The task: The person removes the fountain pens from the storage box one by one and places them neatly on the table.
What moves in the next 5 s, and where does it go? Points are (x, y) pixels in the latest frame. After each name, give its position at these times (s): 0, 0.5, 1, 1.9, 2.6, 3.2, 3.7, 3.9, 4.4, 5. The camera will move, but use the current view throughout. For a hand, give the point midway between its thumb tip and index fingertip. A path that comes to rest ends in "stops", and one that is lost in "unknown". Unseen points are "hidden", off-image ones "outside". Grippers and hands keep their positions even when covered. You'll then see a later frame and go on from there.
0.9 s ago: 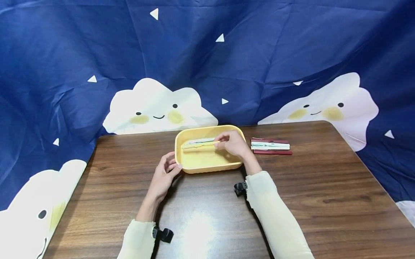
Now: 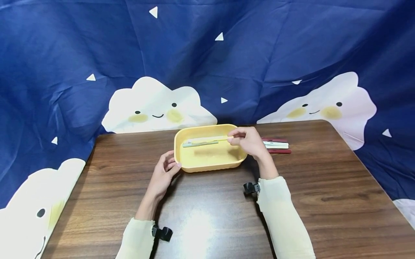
yellow fountain pen: (213, 139) (224, 137) (233, 137) (249, 137) (261, 140) (270, 142) (272, 147) (273, 148) (271, 152) (273, 152)
right hand: (233, 139) (245, 137) (254, 137) (269, 138) (282, 140) (291, 142) (293, 148) (294, 149) stops

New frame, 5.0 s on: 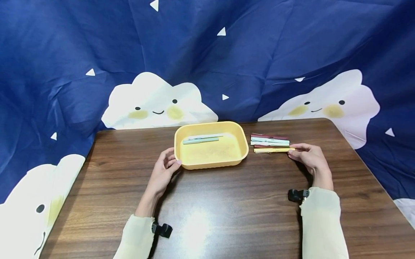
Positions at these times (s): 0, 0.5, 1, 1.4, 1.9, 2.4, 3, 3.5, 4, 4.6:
right hand: (292, 149) (292, 150) (293, 149) (295, 146) (285, 138) (274, 134) (263, 130) (251, 129) (242, 131) (234, 131)

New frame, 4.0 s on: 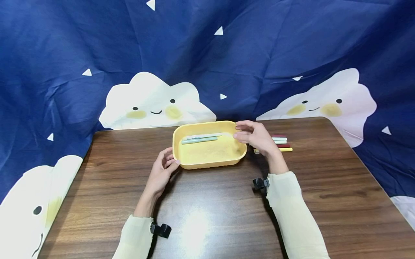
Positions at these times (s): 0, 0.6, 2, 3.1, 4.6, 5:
right hand: (240, 131) (232, 130) (216, 139) (217, 144) (220, 138) (223, 137)

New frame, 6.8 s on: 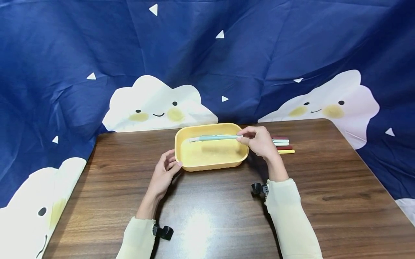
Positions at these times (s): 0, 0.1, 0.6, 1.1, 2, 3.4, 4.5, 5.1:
mint green fountain pen: (220, 137) (222, 137) (231, 139) (238, 137) (254, 138) (275, 152) (275, 155) (275, 156)
right hand: (242, 137) (244, 137) (251, 138) (259, 136) (275, 137) (297, 151) (294, 154) (294, 154)

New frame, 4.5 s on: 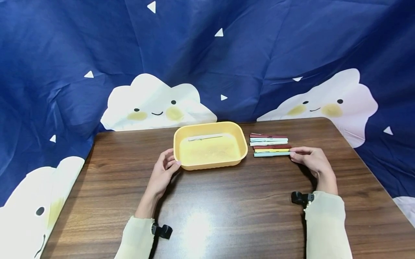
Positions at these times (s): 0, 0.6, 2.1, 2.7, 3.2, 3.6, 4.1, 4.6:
right hand: (293, 153) (292, 152) (282, 143) (273, 139) (265, 135) (259, 134) (250, 134) (243, 132)

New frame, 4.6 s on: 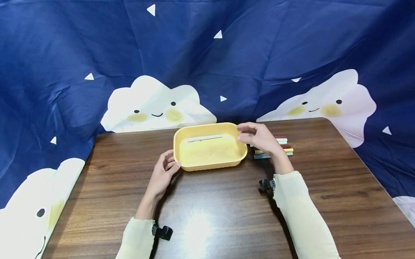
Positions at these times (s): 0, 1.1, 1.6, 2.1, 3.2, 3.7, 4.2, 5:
right hand: (242, 133) (227, 130) (223, 129) (219, 131) (218, 141) (219, 143) (218, 144) (219, 140)

